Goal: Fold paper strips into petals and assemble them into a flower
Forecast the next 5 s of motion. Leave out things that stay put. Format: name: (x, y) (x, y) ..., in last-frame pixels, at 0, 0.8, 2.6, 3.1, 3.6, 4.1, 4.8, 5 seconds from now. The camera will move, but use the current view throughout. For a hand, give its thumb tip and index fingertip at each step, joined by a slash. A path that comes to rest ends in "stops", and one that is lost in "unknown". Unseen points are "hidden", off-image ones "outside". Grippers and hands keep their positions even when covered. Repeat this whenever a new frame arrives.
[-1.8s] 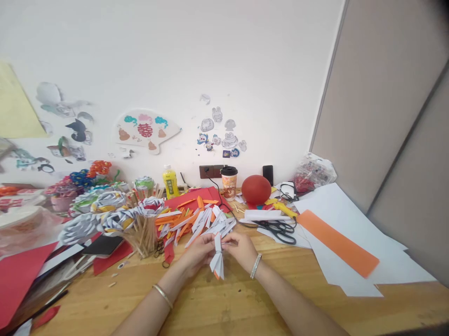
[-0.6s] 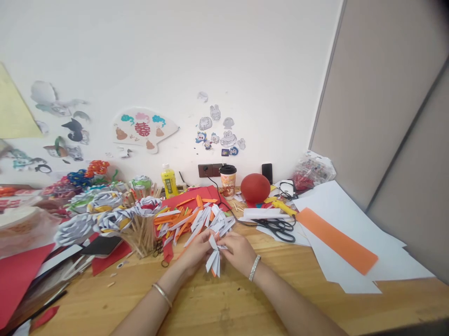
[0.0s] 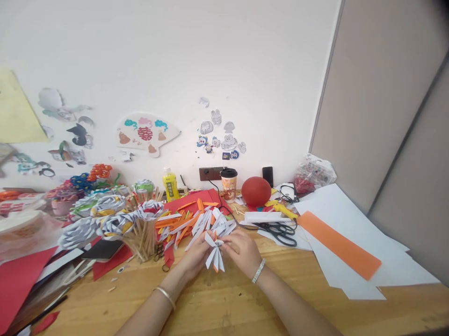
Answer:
bundle of white and orange folded paper petals: (215, 252) (224, 252) (227, 268) stops
thin gold twist tie: hidden hidden hidden (235, 203) (231, 245) (229, 244) hidden hidden
left hand: (220, 239)/(215, 242) (214, 232)/(213, 236) (229, 256)/(227, 260) (227, 254)/(226, 259) (226, 249)/(226, 252) (225, 253)/(230, 252) (224, 251)/(228, 254) (224, 252)/(227, 256)

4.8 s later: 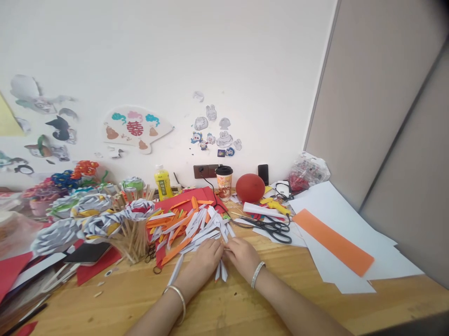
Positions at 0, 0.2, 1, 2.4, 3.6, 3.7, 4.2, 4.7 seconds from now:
right hand: (226, 249)/(224, 253) (225, 251)/(225, 254) (231, 244)/(228, 244) (227, 249)/(223, 254) (226, 249)/(222, 252) stops

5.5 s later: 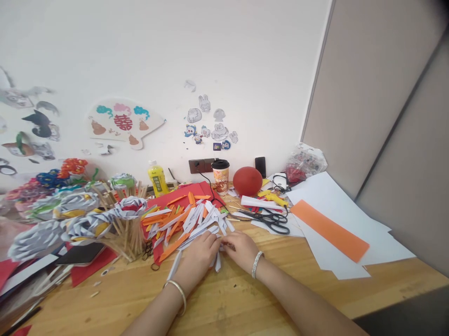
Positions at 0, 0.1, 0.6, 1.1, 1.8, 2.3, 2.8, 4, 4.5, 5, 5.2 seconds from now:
bundle of white and orange folded paper petals: (218, 258) (218, 257) (218, 257) (217, 257) (217, 258) (216, 255) (217, 247) (221, 255) (223, 240) stops
left hand: (216, 245)/(220, 249) (216, 245)/(220, 249) (216, 245)/(220, 247) (220, 242)/(219, 246) (219, 246)/(222, 247) (217, 243)/(218, 247) (215, 248)/(215, 249) (221, 246)/(224, 246) (221, 240)/(224, 236) (219, 238)/(217, 241) (221, 238)/(219, 242)
right hand: (225, 246)/(218, 246) (225, 245)/(218, 246) (225, 246)/(220, 246) (222, 249)/(218, 248) (223, 248)/(219, 249) (224, 248)/(217, 246) (224, 243)/(220, 238) (227, 238)/(227, 240) (223, 236)/(221, 233) (222, 236)/(224, 238) (222, 236)/(224, 238)

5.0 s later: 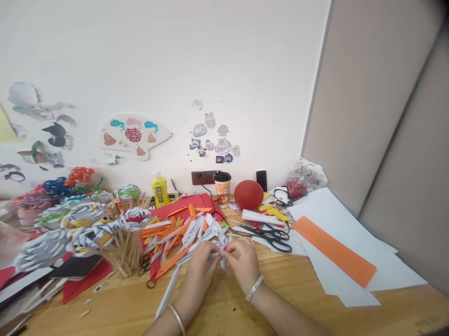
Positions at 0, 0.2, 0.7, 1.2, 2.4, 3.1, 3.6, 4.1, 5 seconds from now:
bundle of white and orange folded paper petals: (220, 258) (222, 258) (221, 259) (222, 265) (219, 281) stops
left hand: (220, 254)/(218, 257) (221, 254)/(220, 259) (219, 256)/(218, 257) (222, 258)/(219, 259) (224, 272)/(215, 267) (224, 268)/(216, 267) (224, 261)/(217, 265) (222, 266)/(219, 268) (222, 268)/(217, 270)
right hand: (223, 252)/(225, 254) (223, 252)/(225, 255) (222, 253)/(221, 252) (223, 253)/(222, 253) (218, 265)/(224, 262) (221, 262)/(224, 266) (222, 264)/(226, 263) (223, 265)/(224, 263) (223, 267)/(218, 264)

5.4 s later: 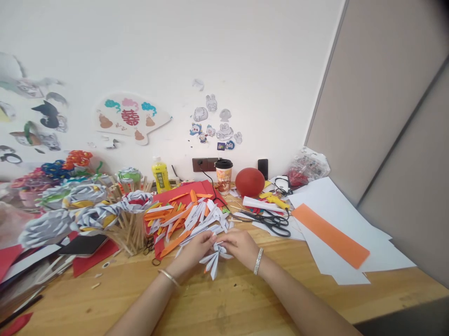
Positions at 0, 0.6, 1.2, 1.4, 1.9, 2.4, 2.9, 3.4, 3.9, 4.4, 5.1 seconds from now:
bundle of white and orange folded paper petals: (216, 255) (214, 257) (214, 258) (214, 257) (219, 257) (217, 253) (219, 254) (223, 255) (223, 253) (225, 251) (224, 249)
thin gold twist tie: hidden hidden hidden hidden hidden hidden hidden hidden (233, 213) (226, 239) (224, 238)
left hand: (221, 236)/(215, 245) (221, 238)/(212, 248) (222, 239)/(214, 251) (222, 239)/(215, 251) (223, 239)/(220, 247) (219, 239)/(217, 239) (219, 243)/(221, 242) (217, 249)/(219, 251) (221, 251)/(224, 253) (223, 246)/(224, 254) (222, 245)/(226, 246)
right hand: (221, 243)/(214, 244) (219, 248)/(213, 254) (218, 249)/(216, 260) (221, 257)/(216, 250) (223, 247)/(220, 252) (221, 243)/(216, 247) (220, 245)/(217, 250) (222, 239)/(223, 248) (237, 222)/(232, 221) (229, 241)/(229, 244) (225, 241)/(225, 247)

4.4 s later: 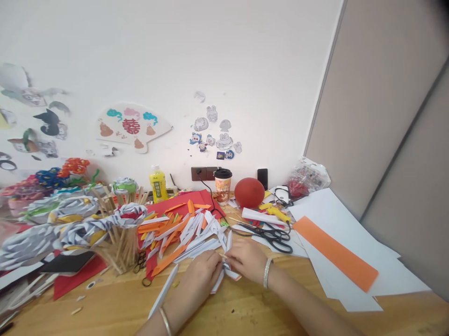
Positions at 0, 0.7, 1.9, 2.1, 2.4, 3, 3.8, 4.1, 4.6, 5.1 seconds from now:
left hand: (222, 265)/(223, 273) (220, 264)/(225, 264) (221, 258)/(224, 263) (222, 262)/(225, 265) (220, 263)/(220, 267) (216, 260)/(219, 265) (215, 261)/(218, 267) stops
right hand: (228, 257)/(228, 261) (223, 258)/(223, 264) (226, 258)/(223, 259) (227, 258)/(222, 252) (225, 259)/(222, 250) (224, 258)/(220, 260) (222, 260)/(223, 267) stops

